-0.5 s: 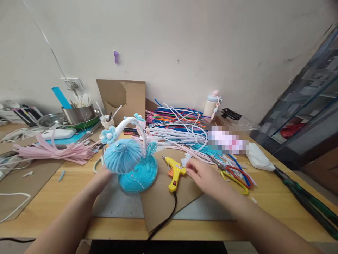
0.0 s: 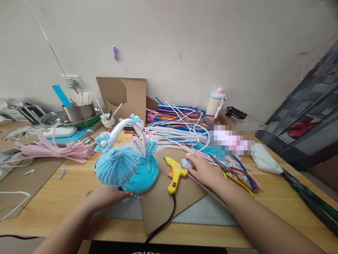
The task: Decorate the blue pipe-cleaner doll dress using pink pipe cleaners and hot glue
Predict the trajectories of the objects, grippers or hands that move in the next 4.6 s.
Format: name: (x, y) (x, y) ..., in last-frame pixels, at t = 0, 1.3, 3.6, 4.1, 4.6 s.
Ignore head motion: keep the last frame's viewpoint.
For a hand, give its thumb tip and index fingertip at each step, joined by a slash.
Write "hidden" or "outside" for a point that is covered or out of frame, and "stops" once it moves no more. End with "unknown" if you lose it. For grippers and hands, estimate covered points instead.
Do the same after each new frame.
pale lavender star-shaped flower piece: (186, 164) (151, 193) (151, 166) hidden hidden
yellow hot glue gun: (176, 173) (176, 173) (174, 166) (183, 165) (283, 166)
left hand: (131, 190)/(126, 179) (151, 200)/(149, 195) (152, 171)/(148, 162) unknown
right hand: (189, 168)/(185, 161) (160, 160)/(161, 151) (175, 174)/(180, 169) (178, 180)/(177, 168) (266, 165)/(264, 165)

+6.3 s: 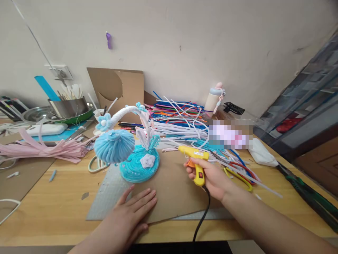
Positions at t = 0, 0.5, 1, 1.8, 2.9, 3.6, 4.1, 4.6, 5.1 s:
pale lavender star-shaped flower piece: (147, 161) (147, 161) (153, 170) (165, 190) (160, 188) stops
yellow hot glue gun: (197, 159) (183, 156) (183, 154) (188, 167) (181, 167) stops
flat brown cardboard sheet: (172, 189) (164, 183) (164, 183) (164, 183) (166, 192) (168, 189) (167, 192) stops
left hand: (145, 222)/(161, 198) (145, 175)/(143, 165) unknown
right hand: (189, 159)/(188, 160) (177, 159)/(178, 160) (178, 159)/(177, 161) (188, 170)/(184, 169) (206, 216)/(197, 200) (208, 205)/(199, 193) (175, 176)/(181, 183) (161, 155)/(154, 157) (158, 148)/(157, 146)

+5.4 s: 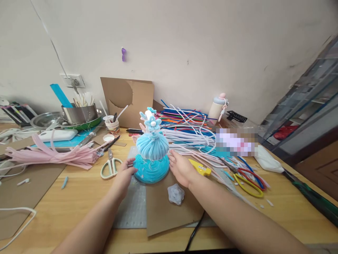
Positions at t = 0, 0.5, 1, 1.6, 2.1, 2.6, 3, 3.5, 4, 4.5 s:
small bunch of pale pink pipe cleaners: hidden hidden hidden (193, 152) (194, 148) (193, 141) (307, 118) (199, 197) (187, 215) (185, 213)
left hand: (137, 168)/(136, 159) (132, 162)/(128, 155) (131, 162)/(128, 156) (132, 161)/(127, 156) (132, 161)/(128, 156) (132, 161)/(129, 156) (128, 160)/(124, 155) (186, 207)/(182, 191) (185, 205)/(184, 212) (188, 211)/(187, 219)
right hand: (171, 150)/(167, 149) (223, 152)/(229, 156) (211, 167)/(212, 167) (202, 155)/(200, 156) (202, 147)/(200, 145) (196, 143)/(198, 144) (302, 103)/(316, 99) (205, 210)/(205, 224) (192, 222)/(193, 234) (187, 220)/(189, 233)

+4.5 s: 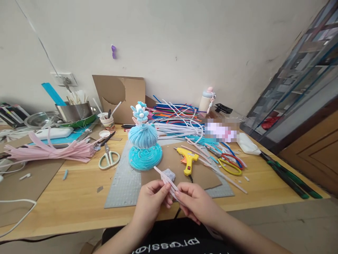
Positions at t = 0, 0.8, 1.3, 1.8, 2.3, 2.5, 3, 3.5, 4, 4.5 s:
small bunch of pale pink pipe cleaners: (172, 187) (183, 180) (207, 125) (177, 184) (213, 137) (211, 126) (202, 128) (191, 129) hidden hidden
single pale pink pipe cleaner: hidden (178, 185) (178, 181) (177, 176) (174, 179) (175, 184) (178, 188) stops
left hand: (173, 183)/(173, 191) (162, 180)/(162, 183) (167, 175)/(169, 179) (175, 181)/(178, 169) (161, 175)/(169, 179) (163, 179)/(170, 184) (165, 182)/(172, 187) (166, 183)/(174, 187) (167, 184)/(176, 190) (169, 185)/(176, 191)
right hand: (173, 191)/(175, 202) (189, 181)/(196, 192) (215, 134)/(215, 139) (190, 178)/(195, 187) (213, 135)/(210, 144) (214, 130)/(214, 130) unknown

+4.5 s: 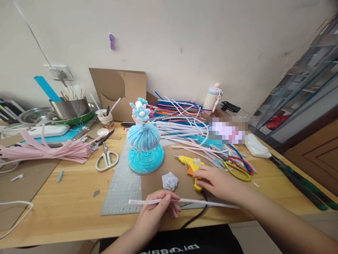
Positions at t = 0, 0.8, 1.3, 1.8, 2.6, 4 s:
yellow hot glue gun: (193, 168) (198, 175) stops
single pale pink pipe cleaner: (183, 200) (185, 205) (180, 216) (181, 202) (181, 208) (176, 217)
left hand: (172, 194)/(180, 200) (164, 196)/(161, 197) (176, 217)/(177, 217) (182, 208)/(178, 211) (187, 219)/(182, 203) (179, 219)/(173, 217)
right hand: (198, 181)/(190, 180) (198, 210)/(193, 216) (184, 218)/(183, 225) (189, 201)/(183, 204) (186, 206)/(183, 210) (181, 222)/(184, 234)

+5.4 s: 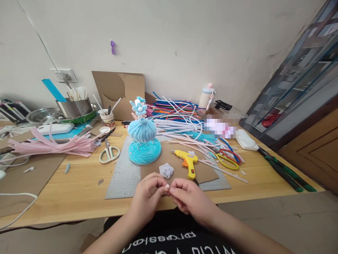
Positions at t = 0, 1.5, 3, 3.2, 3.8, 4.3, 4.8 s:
single pale pink pipe cleaner: (167, 187) (167, 184) (162, 177) (164, 178) (164, 191) (165, 184) (161, 177)
left hand: (168, 185)/(167, 192) (167, 183)/(166, 190) (164, 175)/(163, 182) (165, 175)/(164, 184) (163, 190)/(159, 196) (166, 185)/(167, 185) (163, 176)/(163, 182)
right hand: (168, 187)/(172, 195) (168, 188)/(171, 192) (164, 180)/(168, 184) (167, 182)/(173, 185) (161, 191)/(169, 194) (167, 182)/(169, 189) (164, 181)/(166, 186)

